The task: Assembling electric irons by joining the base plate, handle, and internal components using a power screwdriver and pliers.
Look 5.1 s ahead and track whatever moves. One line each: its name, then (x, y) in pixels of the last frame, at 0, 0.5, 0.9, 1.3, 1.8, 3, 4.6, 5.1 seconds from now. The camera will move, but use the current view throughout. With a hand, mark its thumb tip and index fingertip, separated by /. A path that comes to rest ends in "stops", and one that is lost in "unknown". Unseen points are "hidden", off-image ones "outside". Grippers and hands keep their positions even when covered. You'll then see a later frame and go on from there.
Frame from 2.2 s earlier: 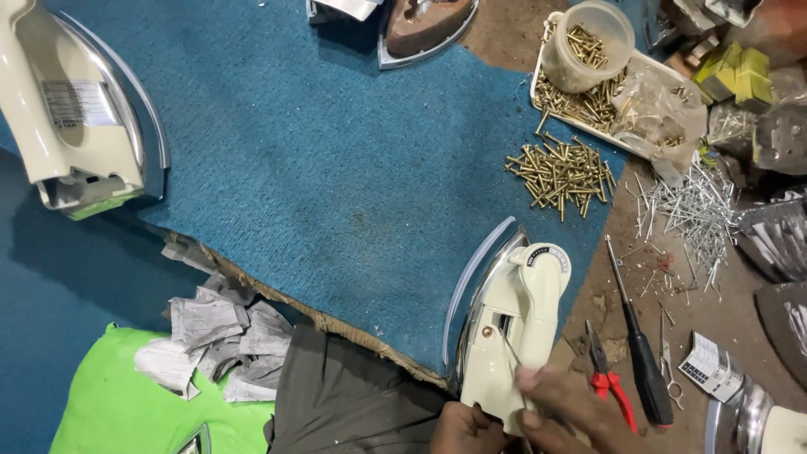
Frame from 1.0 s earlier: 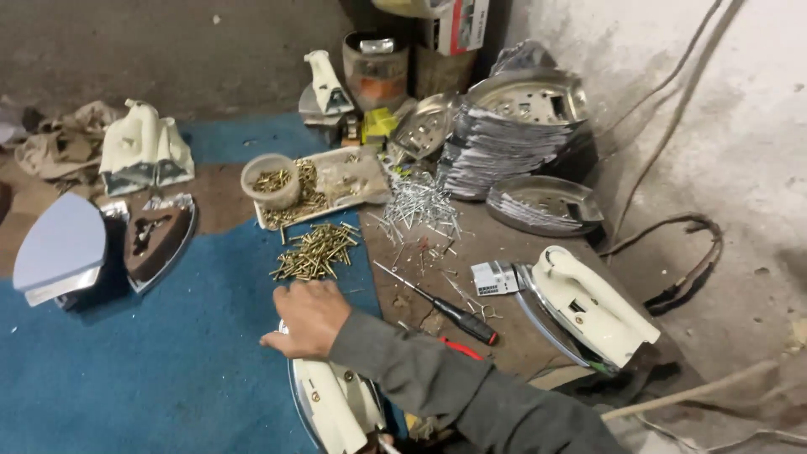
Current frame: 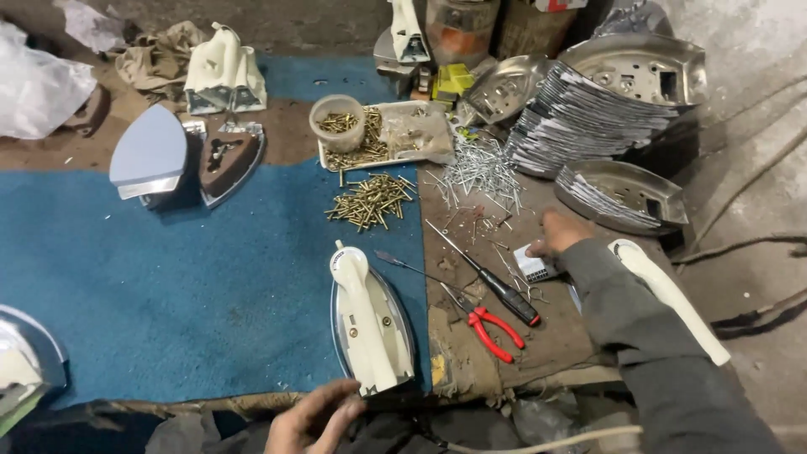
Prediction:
cream electric iron: (369, 322) (369, 322) (369, 322) (332, 325) (347, 319) (367, 319) (102, 319) (102, 319)
cream electric iron: (668, 300) (668, 300) (668, 300) (668, 300) (668, 300) hidden (420, 323) (337, 344)
silver rating label: (535, 261) (468, 243) (436, 241) (403, 298) (355, 329) (356, 327) (93, 326) (93, 326)
left hand: (360, 402)/(360, 387) (460, 254)/(458, 250) (432, 255)/(429, 238) (374, 399)/(314, 325) (375, 385)/(329, 328) (378, 379)/(347, 320) (316, 389)/(297, 368) (365, 399)/(371, 395)
right hand: (526, 254)/(544, 230) (476, 251)/(484, 212) (454, 240)/(450, 203) (411, 294)/(409, 283) (387, 317)/(392, 306) (395, 301)/(404, 290) (467, 309)/(455, 254) (461, 393)/(453, 386)

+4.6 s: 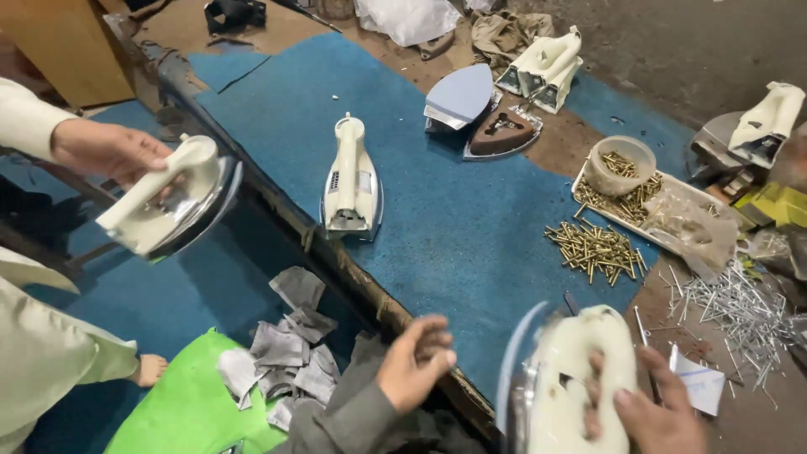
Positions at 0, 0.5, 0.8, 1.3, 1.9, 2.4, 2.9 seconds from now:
cream electric iron: (574, 385) (488, 333) (498, 317) (498, 317) (498, 317) (497, 325) (501, 324)
power cord with test leads: hidden outside outside outside outside outside (490, 436)
left hand: (453, 349)/(448, 322) (471, 393)/(472, 394) (472, 423)/(471, 453) outside (483, 401)/(488, 408) (491, 399)/(483, 427) (492, 402)/(486, 433)
right hand: (626, 418)/(653, 361) outside outside outside (503, 424)/(485, 443) (513, 366)/(521, 420) (496, 253)/(532, 258)

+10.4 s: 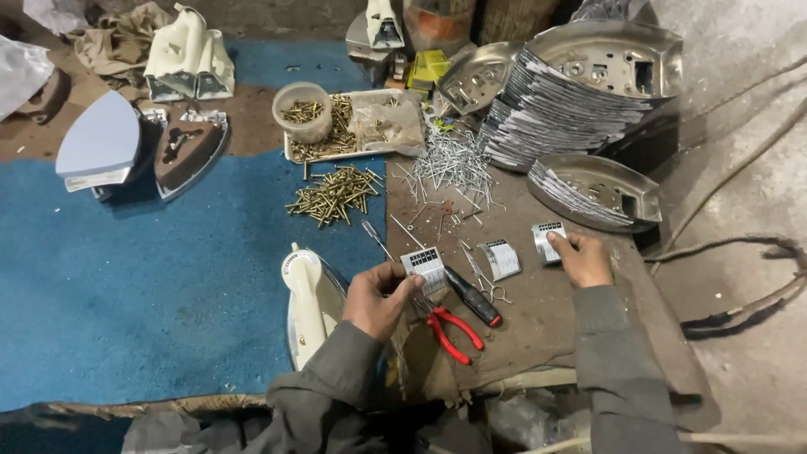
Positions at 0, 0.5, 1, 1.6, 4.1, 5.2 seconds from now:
cream electric iron: (313, 309) (313, 309) (313, 309) (301, 336) outside outside
silver rating label: (425, 269) (423, 270) (380, 315) (330, 334) hidden hidden
strip of silver labels: (550, 241) (515, 249) stops
left hand: (425, 280)/(418, 279) (423, 278)/(416, 283) (380, 333)/(380, 344) (326, 412)/(271, 337) outside outside
right hand: (547, 238)/(558, 244) (519, 255)/(520, 261) (449, 305)/(440, 283) (359, 323)/(362, 313) (376, 324)/(367, 340) (294, 391)/(295, 390)

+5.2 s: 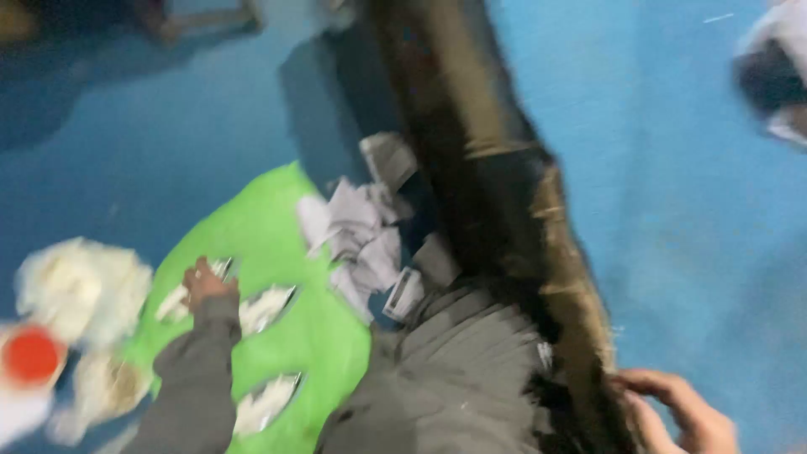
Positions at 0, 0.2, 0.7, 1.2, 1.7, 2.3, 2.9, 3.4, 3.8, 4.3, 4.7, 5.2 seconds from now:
iron base plate with heating element: (788, 27) (788, 27) outside outside (712, 369) (654, 392) (734, 435) (742, 443) outside outside (746, 449) (756, 451)
thin metal pin: hidden hidden hidden hidden hidden hidden hidden hidden outside outside (784, 431) outside
left hand: (238, 271)/(207, 253) (432, 140)/(409, 94) outside outside outside/(774, 327) (651, 442)/(637, 341) (698, 453)/(767, 421) outside/(752, 415) outside outside (786, 408)/(791, 410) (791, 445)/outside
right hand: (634, 389)/(626, 382) (677, 356)/(689, 339) (691, 309)/(692, 300) (684, 293)/(688, 290) outside outside outside outside outside outside outside outside

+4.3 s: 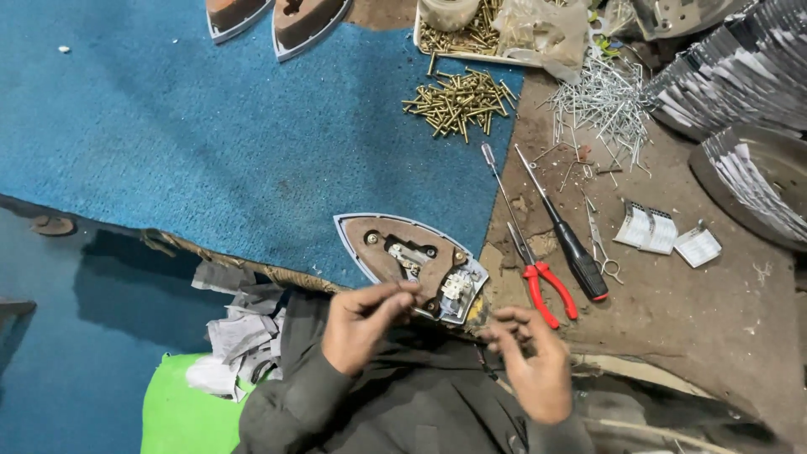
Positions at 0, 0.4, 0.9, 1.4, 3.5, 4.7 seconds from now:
iron base plate with heating element: (412, 265) (413, 258) (410, 256) (416, 260) (411, 263) (386, 264)
red-handled pliers: (540, 277) (525, 265) (517, 262) (517, 266) (535, 286) (535, 286)
thin metal pin: (420, 293) (388, 237) (399, 249) (397, 244) hidden hidden
chrome iron cover: hidden hidden hidden hidden (333, 299) (441, 237)
left hand: (408, 297)/(416, 284) (374, 226)/(379, 223) (387, 245)/(398, 234) (385, 236)/(388, 222) (316, 355)/(318, 280) (373, 275)/(346, 205)
right hand: (497, 331)/(497, 314) (525, 274)/(540, 261) (525, 269)/(537, 261) (523, 269)/(535, 261) (399, 295)/(400, 291) (446, 310)/(502, 239)

